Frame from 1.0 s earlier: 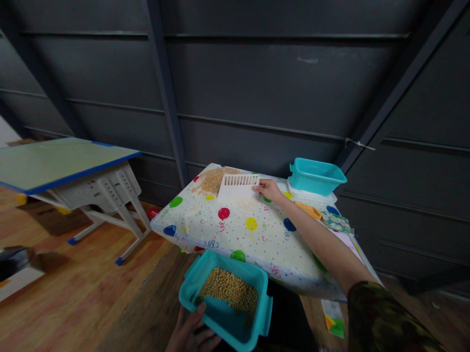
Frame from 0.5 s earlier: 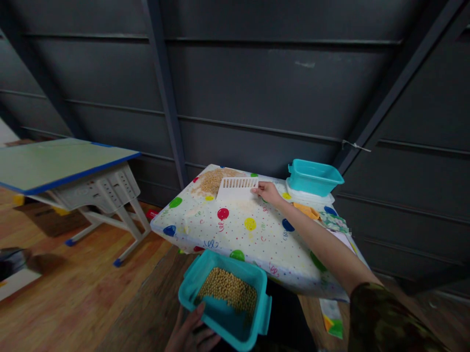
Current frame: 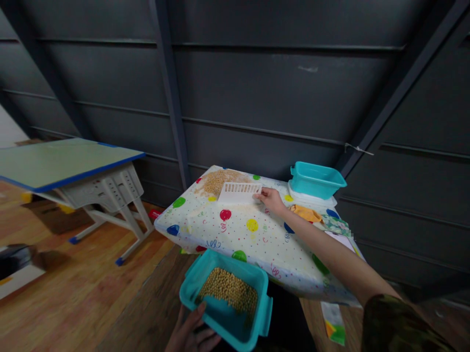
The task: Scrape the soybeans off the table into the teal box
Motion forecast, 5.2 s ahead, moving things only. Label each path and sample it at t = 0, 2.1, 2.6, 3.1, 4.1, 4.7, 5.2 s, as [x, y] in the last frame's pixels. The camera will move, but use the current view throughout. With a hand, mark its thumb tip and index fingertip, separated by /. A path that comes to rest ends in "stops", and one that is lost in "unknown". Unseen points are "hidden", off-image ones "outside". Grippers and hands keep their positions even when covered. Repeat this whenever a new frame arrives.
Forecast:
white slotted plastic scraper: [241, 193] hidden [248, 203] [257, 214] [253, 204] [281, 214] [288, 223]

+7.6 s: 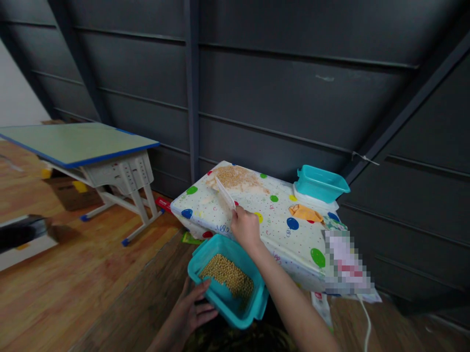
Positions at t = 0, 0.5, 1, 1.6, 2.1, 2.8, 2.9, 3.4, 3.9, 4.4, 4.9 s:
white slotted plastic scraper: [224, 198] [249, 208] [240, 191] [230, 175] [229, 187] [230, 187] [231, 190] [216, 196] [244, 184] [259, 189] [283, 186]
teal plastic box with soybeans: [228, 279] [230, 281] [231, 284] [230, 281] [231, 281] [230, 282] [231, 282] [230, 283] [230, 285] [229, 289] [231, 290]
left hand: [209, 278]/[203, 274] [212, 277]/[204, 271] [213, 279]/[201, 273] [211, 276]/[202, 274] [211, 278]/[203, 275] [211, 278]/[203, 274] [211, 278]/[203, 274] [212, 279]/[201, 273] [214, 282]/[203, 277] [215, 286]/[203, 281] [215, 288]/[207, 280]
right hand: [237, 214]/[234, 214] [263, 214]/[269, 215] unknown

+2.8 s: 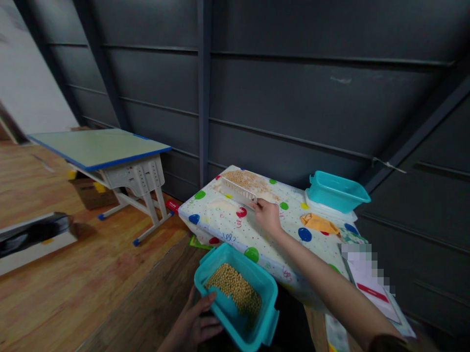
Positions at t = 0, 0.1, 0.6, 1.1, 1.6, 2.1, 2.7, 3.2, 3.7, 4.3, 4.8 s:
white slotted plastic scraper: [238, 193] [239, 196] [223, 201] [253, 189] [268, 196] [294, 194] [278, 198] [282, 206] [286, 206] [274, 206] [275, 210]
left hand: [216, 289]/[208, 283] [216, 289]/[209, 283] [217, 290]/[206, 282] [219, 294]/[208, 286] [220, 298]/[208, 290] [220, 300]/[212, 289] [221, 297]/[212, 289] [221, 304]/[212, 291] unknown
right hand: [253, 204]/[252, 213] [255, 206]/[255, 215] [238, 213]/[235, 218] [259, 200]/[260, 205] [275, 205]/[275, 207] [300, 204]/[298, 208] [286, 213]/[283, 218] [294, 222]/[290, 226] [294, 226]/[291, 228] [281, 229]/[279, 230] [284, 233]/[280, 234]

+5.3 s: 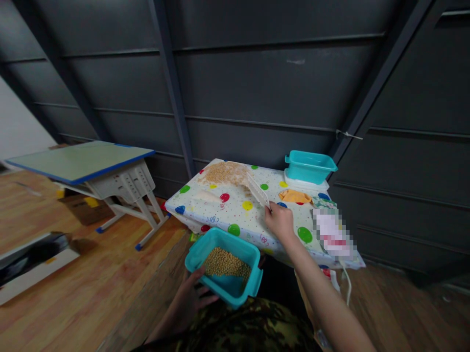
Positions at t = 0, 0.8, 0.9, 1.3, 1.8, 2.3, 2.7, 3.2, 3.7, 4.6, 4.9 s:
white slotted plastic scraper: [256, 192] [258, 195] [261, 193] [259, 193] [259, 196] [252, 198] [258, 197] [290, 216] [272, 217] [252, 233] [265, 216]
teal plastic box with soybeans: [223, 266] [226, 270] [226, 270] [226, 270] [226, 270] [227, 270] [232, 268] [237, 266] [239, 263] [230, 256] [230, 256]
left hand: [205, 265]/[201, 261] [208, 268]/[205, 265] [207, 268]/[206, 265] [208, 268]/[206, 265] [207, 269]/[207, 266] [208, 267]/[206, 266] [212, 264]/[210, 262] [219, 263]/[215, 259] [225, 260]/[221, 259] [216, 256]/[210, 250] [215, 255]/[210, 250]
right hand: [268, 208]/[266, 210] [275, 206]/[274, 209] [276, 206]/[275, 208] [275, 206]/[274, 209] [274, 207]/[274, 209] [269, 208]/[269, 211] [273, 211]/[272, 214] [304, 238]/[301, 242] [277, 239]/[273, 243] [266, 257]/[258, 257] [274, 236]/[270, 236]

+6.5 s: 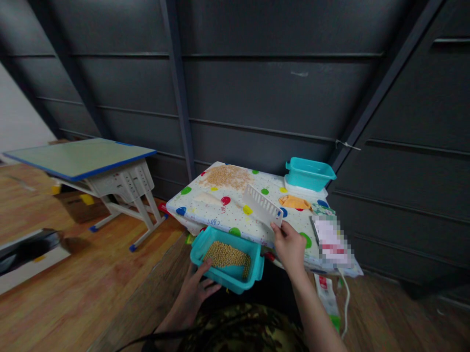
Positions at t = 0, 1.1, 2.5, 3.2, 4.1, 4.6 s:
white slotted plastic scraper: [262, 206] [249, 223] [251, 186] [262, 182] [267, 177] [257, 181]
teal plastic box with soybeans: [227, 259] [225, 258] [225, 265] hidden [224, 269] [224, 270]
right hand: [274, 223]/[271, 226] [266, 232]/[267, 242] [261, 195]/[262, 194] [270, 191]/[270, 190] [273, 188]/[273, 186] [268, 189]/[269, 193]

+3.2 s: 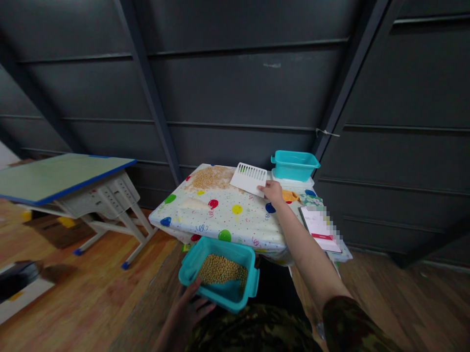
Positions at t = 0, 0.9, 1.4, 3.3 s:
white slotted plastic scraper: [249, 179] [253, 173] [244, 179] [237, 188]
right hand: [259, 187]/[258, 186] [261, 183]/[261, 182] [256, 186]/[257, 189] [248, 191]/[261, 195]

